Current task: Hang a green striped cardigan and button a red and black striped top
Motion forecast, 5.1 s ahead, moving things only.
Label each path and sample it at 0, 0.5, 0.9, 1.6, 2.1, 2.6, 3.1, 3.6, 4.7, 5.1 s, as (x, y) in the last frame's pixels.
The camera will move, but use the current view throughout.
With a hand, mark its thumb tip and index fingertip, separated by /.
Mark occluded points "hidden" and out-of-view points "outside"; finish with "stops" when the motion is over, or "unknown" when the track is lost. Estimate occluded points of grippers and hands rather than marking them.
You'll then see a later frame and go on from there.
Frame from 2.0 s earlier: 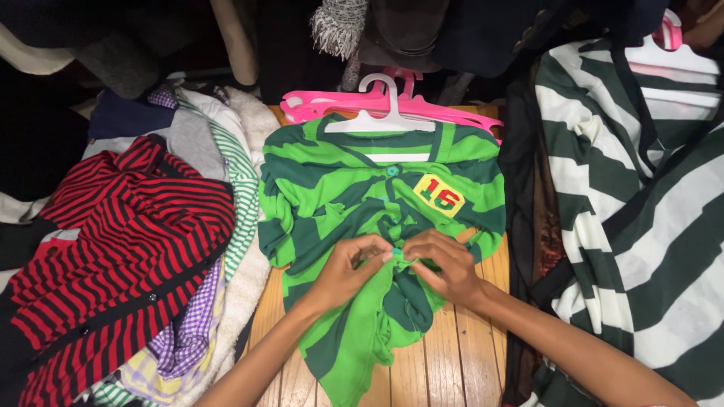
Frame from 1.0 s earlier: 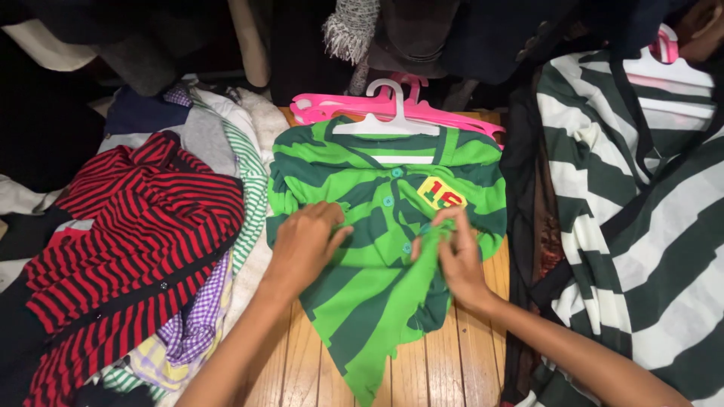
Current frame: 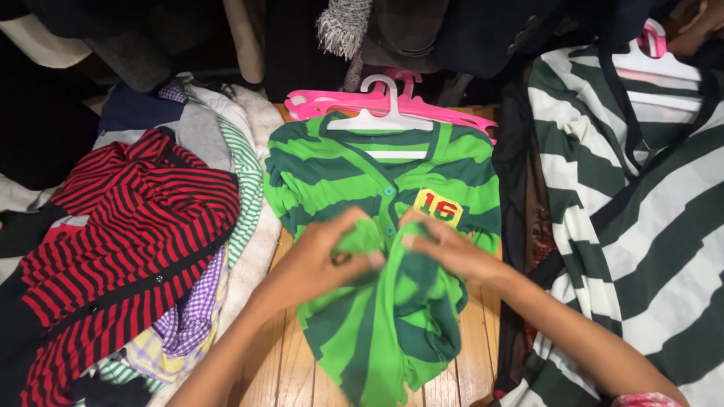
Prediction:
green striped cardigan on white hanger: (382, 226) (382, 223) (379, 210) (377, 208) (377, 200) (376, 192) (375, 190) (375, 191) (381, 263) (379, 252)
left hand: (378, 269)/(376, 242) (364, 311)/(390, 292) (275, 174)/(272, 165) (335, 209)/(333, 197) (364, 264)/(349, 199) (338, 238)/(345, 207) (316, 224)/(321, 174) (347, 249)/(362, 225) (428, 333)/(408, 301) (338, 240)/(349, 211)
right hand: (397, 240)/(399, 219) (425, 217)/(419, 186) (425, 216)/(426, 179) (410, 286)/(388, 279) (415, 233)/(407, 209) (404, 282)/(384, 240) (470, 236)/(446, 226) (432, 201)/(436, 184) (419, 266)/(449, 275) (448, 205)/(435, 216)

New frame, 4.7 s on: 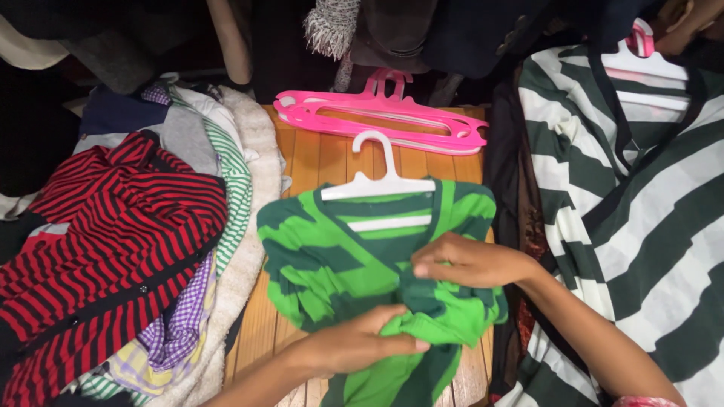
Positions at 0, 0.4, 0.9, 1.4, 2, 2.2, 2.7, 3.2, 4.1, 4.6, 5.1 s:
green striped cardigan on white hanger: (376, 269) (374, 257) (364, 251) (363, 254) (373, 307) (429, 344) outside outside (603, 138) (591, 144) (634, 147)
left hand: (424, 342)/(403, 307) (332, 246)/(343, 217) (322, 215)/(306, 207) (319, 217)/(304, 214) (316, 269)/(292, 280) (344, 306)/(310, 327) outside/(644, 365) outside (612, 51)/(585, 65) (613, 85)/(594, 74) (673, 82)/(676, 67)
right hand: (414, 273)/(445, 281) (443, 208)/(430, 219) (427, 205)/(449, 197) (428, 197)/(443, 197) (481, 239)/(485, 251) (600, 292)/(586, 296) outside outside outside outside/(715, 61) outside

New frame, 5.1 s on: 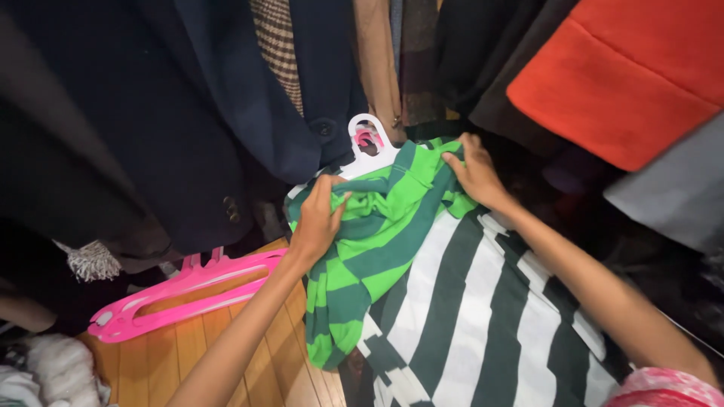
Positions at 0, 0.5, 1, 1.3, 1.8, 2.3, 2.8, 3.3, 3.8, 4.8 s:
green striped cardigan on white hanger: (379, 232) (424, 264) (434, 288) (436, 291) (449, 292) (447, 291) (450, 297) (443, 302) (457, 308) (473, 329)
left hand: (349, 195)/(344, 185) (449, 354)/(435, 328) outside outside outside/(428, 387) outside outside outside/(371, 389) outside outside
right hand: (445, 154)/(454, 145) (573, 238)/(576, 228) (574, 302)/(570, 296) (523, 333)/(524, 301) (620, 343)/(606, 332) (698, 366)/(660, 368) (591, 360)/(592, 360) (603, 402)/(588, 394) (640, 381)/(630, 338) (671, 360)/(665, 352)

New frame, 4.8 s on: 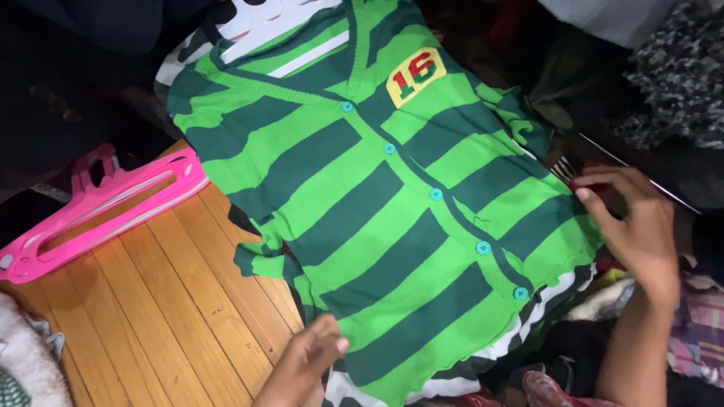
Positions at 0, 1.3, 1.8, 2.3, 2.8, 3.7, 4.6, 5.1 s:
green striped cardigan on white hanger: (390, 198) (379, 194) (367, 187) (371, 184) (363, 174) (351, 175) (342, 189) (340, 191)
left hand: (347, 340)/(330, 348) (269, 243)/(264, 239) (291, 162)/(281, 150) (293, 134)/(267, 111) (261, 103)/(236, 85) (254, 223)/(241, 211) (256, 312)/(255, 307) (173, 242)/(180, 205)
right hand: (581, 189)/(577, 183) (464, 227)/(453, 205) (463, 224)/(446, 200) (359, 115)/(357, 72) (326, 65)/(330, 12) (303, 153)/(299, 110) (277, 340)/(277, 337) (412, 312)/(382, 299)

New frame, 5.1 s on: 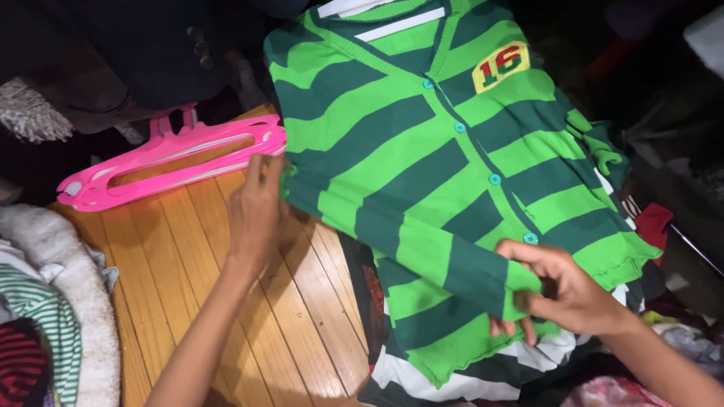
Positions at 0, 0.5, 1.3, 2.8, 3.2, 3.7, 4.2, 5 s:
green striped cardigan on white hanger: (452, 175) (454, 177) (451, 170) (453, 171) (454, 170) (450, 175) (141, 285) (141, 285)
left hand: (263, 195)/(282, 161) (289, 135)/(301, 127) (311, 113)/(303, 114) (413, 192)/(386, 198) (412, 183)/(401, 166) (447, 243)/(449, 192) (358, 249)/(317, 192) (126, 346)/(47, 315)
right hand: (508, 298)/(483, 281) (613, 369)/(585, 345) (543, 299)/(545, 292) (519, 285)/(519, 271) (521, 271)/(537, 240) (468, 261)/(481, 206) (389, 268)/(393, 204) (202, 343)/(172, 297)

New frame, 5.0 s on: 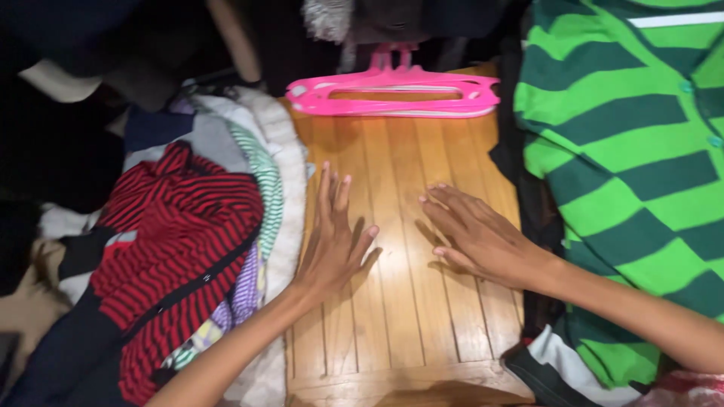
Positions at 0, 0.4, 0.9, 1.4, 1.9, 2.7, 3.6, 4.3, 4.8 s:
red and black striped top: (170, 254) (170, 254) (152, 270) (172, 272) (226, 247) (379, 225) (424, 213) (370, 200) (368, 198)
left hand: (376, 227)/(348, 174) (280, 242)/(247, 202) (209, 294)/(194, 278) (266, 290)/(263, 281) (291, 287)/(299, 257) (411, 348)/(412, 332) (325, 187)/(314, 157) (354, 211)/(322, 189) (355, 203)/(354, 200)
right hand: (432, 252)/(419, 203) (351, 260)/(332, 223) (295, 269)/(287, 248) (285, 219)/(271, 240) (329, 202)/(318, 176) (500, 186)/(472, 162) (504, 191)/(499, 179) (461, 213)/(458, 181) (417, 234)/(417, 179)

